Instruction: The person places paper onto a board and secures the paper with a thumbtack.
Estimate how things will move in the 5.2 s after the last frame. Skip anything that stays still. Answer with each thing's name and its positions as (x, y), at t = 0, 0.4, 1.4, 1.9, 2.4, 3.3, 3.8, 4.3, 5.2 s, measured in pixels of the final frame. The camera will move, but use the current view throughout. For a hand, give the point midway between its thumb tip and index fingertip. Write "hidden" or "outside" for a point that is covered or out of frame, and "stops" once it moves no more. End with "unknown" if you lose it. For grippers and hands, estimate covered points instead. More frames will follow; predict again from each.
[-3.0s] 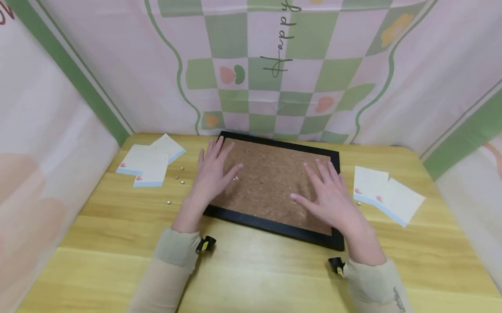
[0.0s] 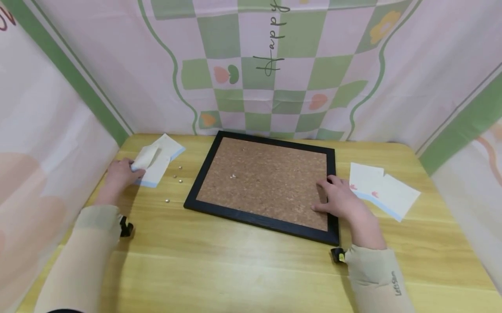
white note paper with blue edge: (145, 157) (145, 157) (139, 155) (142, 144) (158, 139) (197, 133) (209, 135) (221, 145) (231, 154)
left hand: (147, 168) (146, 163) (132, 151) (138, 146) (158, 144) (203, 141) (212, 144) (222, 151) (229, 156)

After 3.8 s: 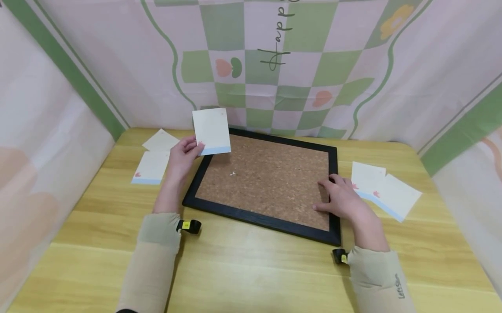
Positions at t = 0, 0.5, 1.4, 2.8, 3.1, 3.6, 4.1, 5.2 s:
white note paper with blue edge: (212, 131) (225, 142) (231, 151) stops
left hand: (212, 140) (222, 148) (229, 152) (233, 155) (234, 154) (234, 154) (234, 158) (233, 161)

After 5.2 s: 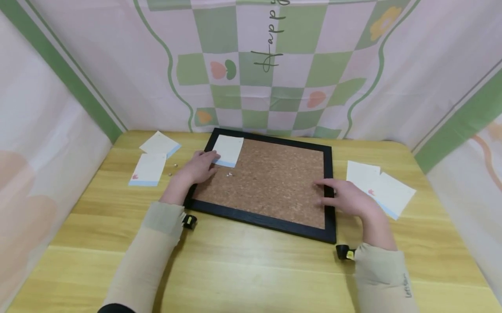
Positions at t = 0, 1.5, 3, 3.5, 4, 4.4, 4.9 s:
small metal thumbtack: hidden (351, 197) (350, 197) (350, 183) (337, 179) (313, 177) (283, 166)
right hand: (324, 192) (363, 197) (362, 197) (363, 184) (347, 177) (324, 177) (294, 167)

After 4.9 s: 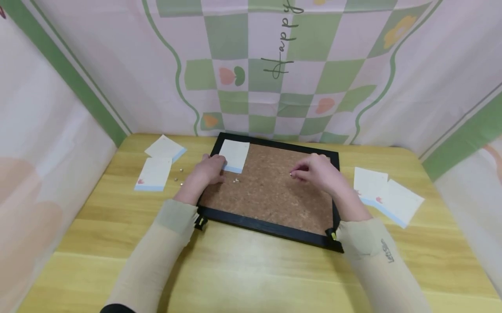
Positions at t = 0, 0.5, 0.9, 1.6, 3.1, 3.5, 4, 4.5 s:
small metal thumbtack: (291, 174) (266, 160) (250, 154) (239, 146) stops
right hand: (302, 174) (277, 160) (262, 154) (249, 145) stops

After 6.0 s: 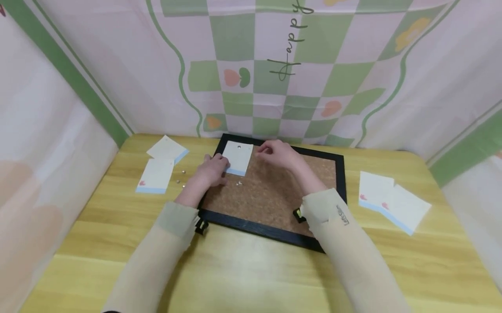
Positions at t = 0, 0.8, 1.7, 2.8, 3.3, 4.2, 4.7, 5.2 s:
left hand: (239, 174) (240, 174) (240, 171) (177, 168) (162, 179) (164, 187) (164, 180) (164, 179)
right hand: (268, 154) (325, 193) (334, 205) unknown

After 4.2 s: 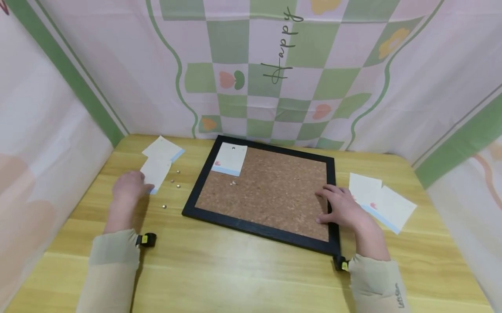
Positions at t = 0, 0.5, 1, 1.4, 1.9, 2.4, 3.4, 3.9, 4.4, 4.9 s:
white note paper with blue edge: (155, 174) (157, 174) (156, 172) (151, 165) (154, 166) (165, 159) (216, 162) (239, 161) (249, 164) (256, 164)
left hand: (158, 186) (158, 180) (158, 178) (154, 172) (156, 161) (164, 155) (214, 160) (236, 161) (246, 164) (253, 161)

